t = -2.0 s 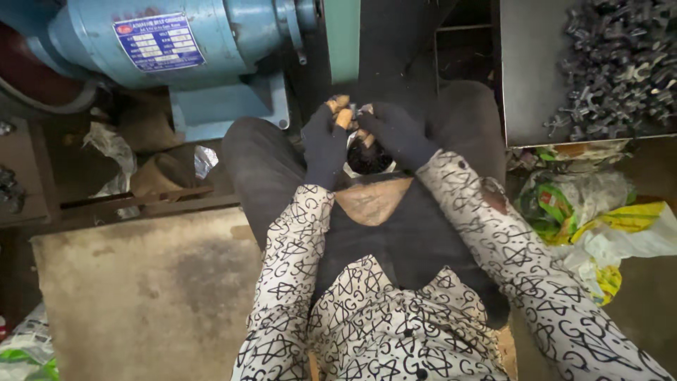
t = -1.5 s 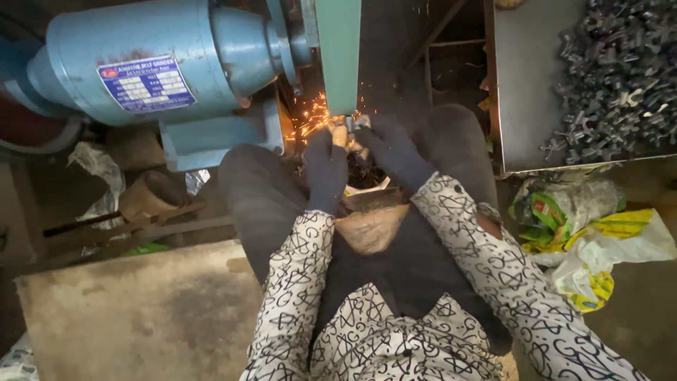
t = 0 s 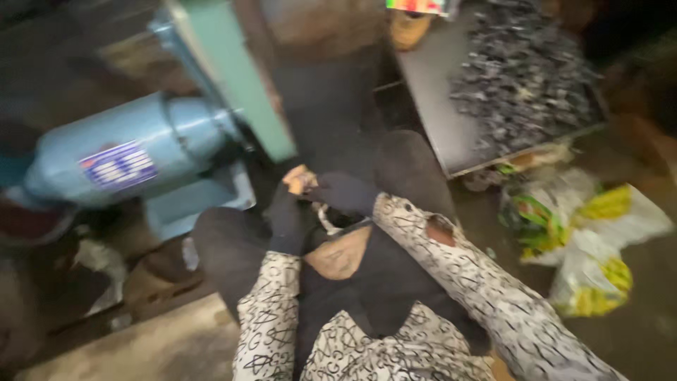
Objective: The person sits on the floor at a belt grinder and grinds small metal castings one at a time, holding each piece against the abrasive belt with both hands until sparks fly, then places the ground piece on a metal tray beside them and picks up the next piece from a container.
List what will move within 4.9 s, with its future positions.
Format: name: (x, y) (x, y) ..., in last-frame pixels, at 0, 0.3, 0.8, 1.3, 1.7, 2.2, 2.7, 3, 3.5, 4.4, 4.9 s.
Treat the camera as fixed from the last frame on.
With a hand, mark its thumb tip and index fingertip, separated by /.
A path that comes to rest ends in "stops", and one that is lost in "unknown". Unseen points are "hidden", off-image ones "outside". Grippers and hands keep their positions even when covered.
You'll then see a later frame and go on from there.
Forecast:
small metal casting: (308, 181) (298, 171) (301, 171) (307, 160) (305, 174) (308, 164) (309, 178) (301, 168) (308, 157) hidden hidden
left hand: (303, 177)/(308, 173) (291, 174)/(301, 168) (297, 180)/(303, 179) (306, 178)/(310, 176) (300, 177)/(307, 169) (299, 175)/(301, 174) (298, 180)/(298, 170) (292, 179)/(283, 171) (298, 170)/(302, 166) (308, 176)/(329, 178) (295, 183)/(296, 173)
right hand: (310, 194)/(310, 195) (304, 184)/(300, 190) (304, 179)/(302, 183) (312, 169)/(306, 168) (313, 180)/(307, 183) (314, 162)/(317, 167) (319, 185)/(306, 168) (304, 169)/(304, 178) (313, 160)/(308, 160) (334, 171)/(326, 152) (309, 187)/(304, 196)

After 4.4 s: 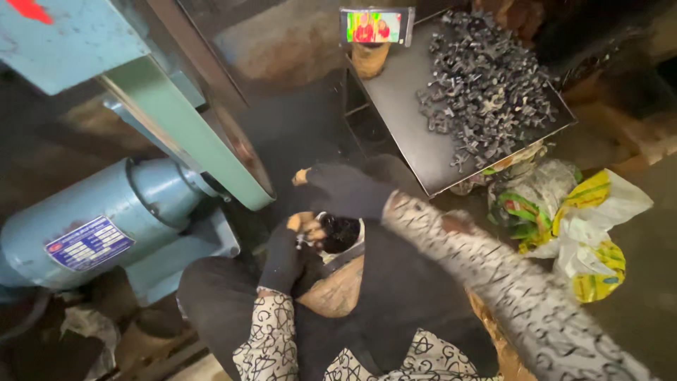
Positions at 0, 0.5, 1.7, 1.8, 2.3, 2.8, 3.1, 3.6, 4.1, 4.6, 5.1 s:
small metal casting: hidden (285, 219) (286, 199) (285, 201) (272, 206) (290, 202) (288, 218) (286, 204) (311, 232) hidden hidden
small metal casting: hidden hidden hidden hidden hidden hidden hidden hidden hidden (369, 149) (295, 231)
left hand: (289, 214)/(311, 212) (277, 224)/(276, 213) (285, 217)/(287, 213) (283, 218)/(281, 209) (268, 215)/(275, 208) (285, 213)/(285, 210) (280, 225)/(276, 213) (278, 217)/(279, 213) (319, 232)/(312, 232) (306, 214)/(328, 216) (283, 228)/(288, 216)
right hand: (313, 209)/(303, 191) (291, 226)/(288, 235) (290, 209)/(283, 207) (293, 210)/(285, 208) (279, 206)/(279, 204) (299, 203)/(297, 199) (293, 226)/(291, 227) (292, 205)/(287, 208) (380, 143)/(387, 129) (374, 156)/(367, 136) (295, 242)/(295, 245)

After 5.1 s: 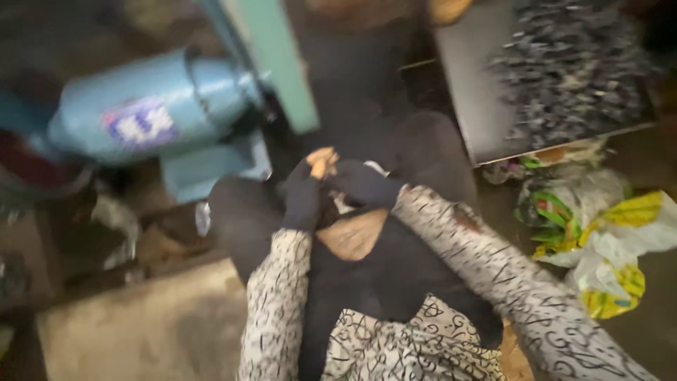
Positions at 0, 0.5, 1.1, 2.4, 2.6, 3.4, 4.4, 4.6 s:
small metal casting: (331, 169) (320, 142) (327, 139) (332, 137) (334, 138) (324, 154) (351, 165) hidden
left hand: (320, 163)/(327, 153) (315, 151)/(318, 145) (321, 149)/(321, 145) (328, 148)/(329, 151) (327, 151)/(323, 147) (314, 159)/(311, 148) (349, 178)/(347, 175) (365, 184)/(360, 182)
right hand: (328, 179)/(328, 183) (321, 149)/(320, 152) (331, 145)/(325, 146) (334, 137)/(333, 139) (339, 138)/(339, 140) (332, 157)/(328, 159) (436, 68)/(459, 59) (482, 63)/(495, 56)

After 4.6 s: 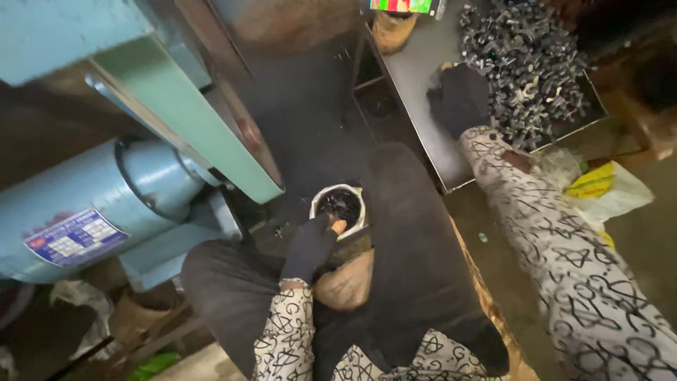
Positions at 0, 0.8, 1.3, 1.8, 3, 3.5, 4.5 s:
small metal casting: hidden (296, 215) (283, 194) (287, 195) (295, 187) (300, 210) (310, 195)
left hand: (339, 225)/(334, 221) (279, 215)/(285, 195) (280, 206)/(285, 199) (287, 207)/(290, 201) (289, 197)/(293, 194) (288, 211)/(287, 201) (311, 213)/(310, 209)
right hand: (431, 85)/(443, 76) (300, 228)/(299, 227) (289, 202)/(293, 203) (294, 204)/(291, 205) (303, 185)/(306, 187) (311, 222)/(298, 208) (348, 155)/(348, 149)

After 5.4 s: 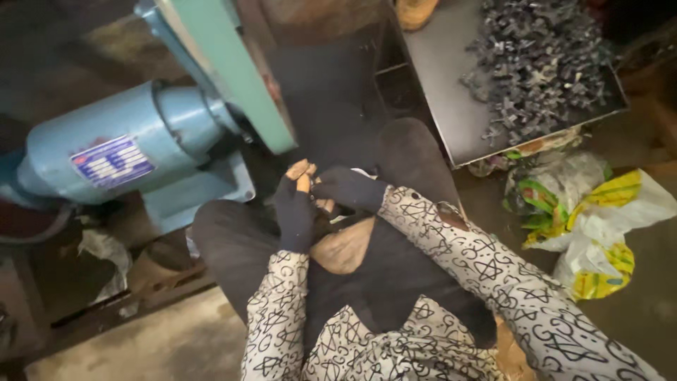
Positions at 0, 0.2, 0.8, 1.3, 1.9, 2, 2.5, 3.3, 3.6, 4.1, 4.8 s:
small metal casting: (315, 182) (300, 162) (300, 160) (307, 150) (296, 153) (302, 154) (309, 165) (309, 148) (329, 168) hidden hidden
small metal casting: hidden hidden hidden hidden hidden hidden hidden hidden hidden (342, 148) (296, 157)
left hand: (303, 176)/(305, 164) (292, 171)/(298, 162) (296, 171)/(293, 164) (305, 164)/(308, 167) (290, 162)/(299, 162) (294, 165)/(298, 167) (299, 165)/(304, 161) (297, 164)/(296, 160) (332, 182)/(324, 176) (313, 163)/(333, 159) (293, 168)/(294, 159)
right hand: (318, 193)/(318, 199) (304, 173)/(300, 178) (308, 169)/(305, 169) (308, 157)/(302, 157) (306, 154)/(308, 156) (306, 152)/(311, 154) (321, 163)/(314, 153) (312, 152)/(307, 152) (395, 105)/(399, 101) (359, 136)/(347, 128) (303, 167)/(301, 168)

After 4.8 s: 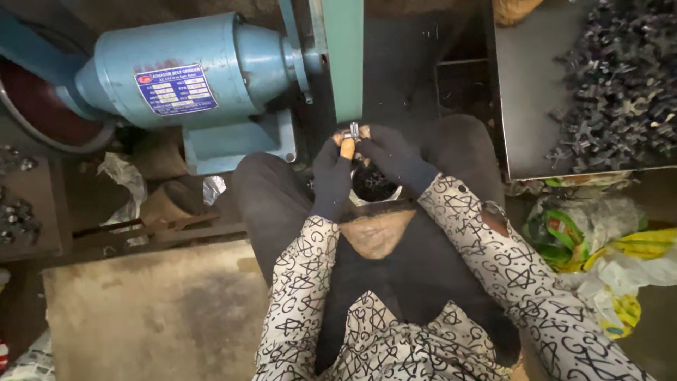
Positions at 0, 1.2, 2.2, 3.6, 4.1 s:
small metal casting: (353, 132) (361, 134) (367, 146) hidden hidden
left hand: (347, 142)/(349, 134) (357, 142)/(363, 132) (353, 138)/(360, 137) (394, 183)/(387, 173) (352, 137)/(365, 134)
right hand: (360, 144)/(354, 144) (369, 146)/(367, 142) (376, 145)/(372, 134) (558, 116)/(563, 110) (386, 129)/(384, 122)

